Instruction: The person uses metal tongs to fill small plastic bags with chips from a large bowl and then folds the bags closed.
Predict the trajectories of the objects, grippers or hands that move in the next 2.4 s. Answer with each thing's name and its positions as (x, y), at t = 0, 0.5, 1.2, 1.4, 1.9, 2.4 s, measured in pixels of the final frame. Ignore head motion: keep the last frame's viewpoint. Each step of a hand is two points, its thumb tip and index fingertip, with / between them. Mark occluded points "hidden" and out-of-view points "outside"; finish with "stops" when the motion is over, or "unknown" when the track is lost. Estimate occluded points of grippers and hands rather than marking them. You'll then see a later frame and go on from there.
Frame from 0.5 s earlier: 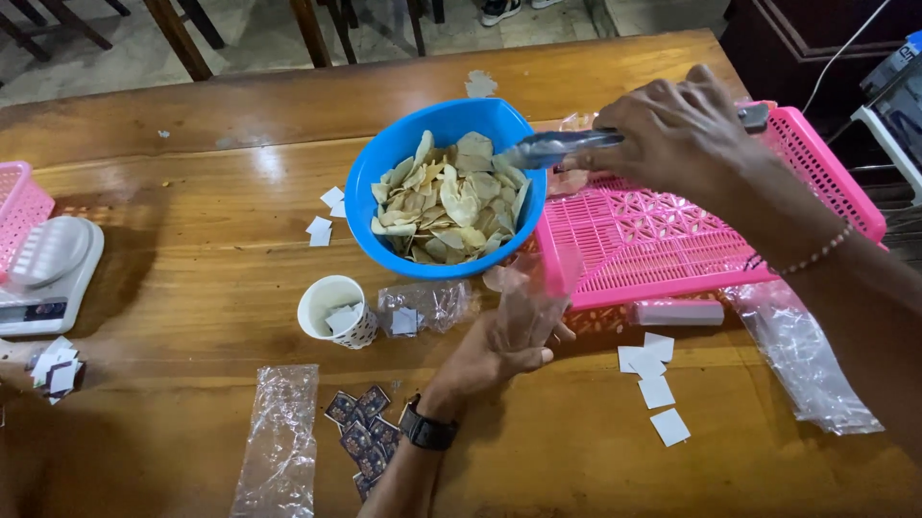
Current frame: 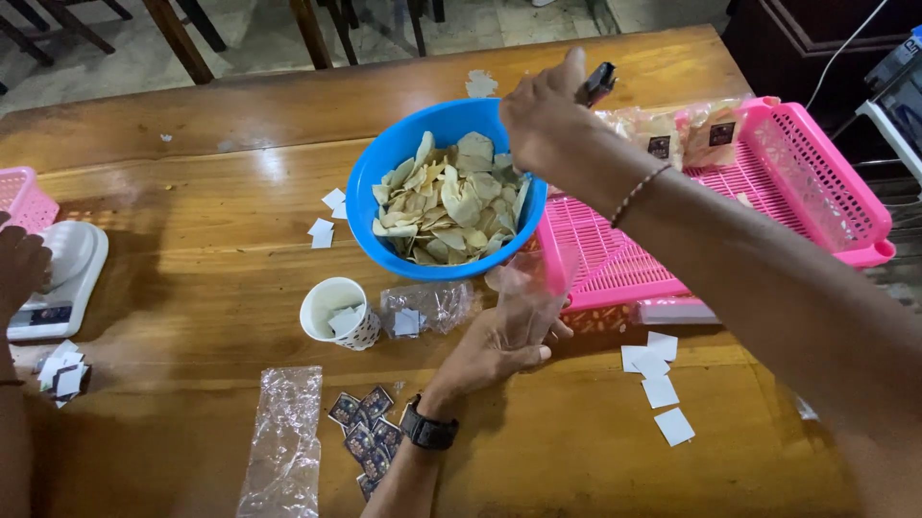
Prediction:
metal tongs: (562, 112) (589, 106) (547, 153) (552, 147) (626, 108) (747, 134)
small clear plastic bag: (529, 302) (521, 302) (525, 299) (522, 297) (511, 294) (519, 293)
pale oval chip: hidden hidden hidden hidden (486, 161) (569, 208)
left hand: (546, 355)/(564, 299) (543, 353)/(556, 285) (546, 352)/(562, 301) (541, 352)/(556, 292) (534, 346)/(550, 300) (533, 346)/(548, 316)
right hand: (525, 154)/(541, 142) (528, 149)/(570, 122) (516, 171)/(534, 183) (521, 168)/(536, 179) (554, 142)/(594, 119) (735, 175)/(735, 157)

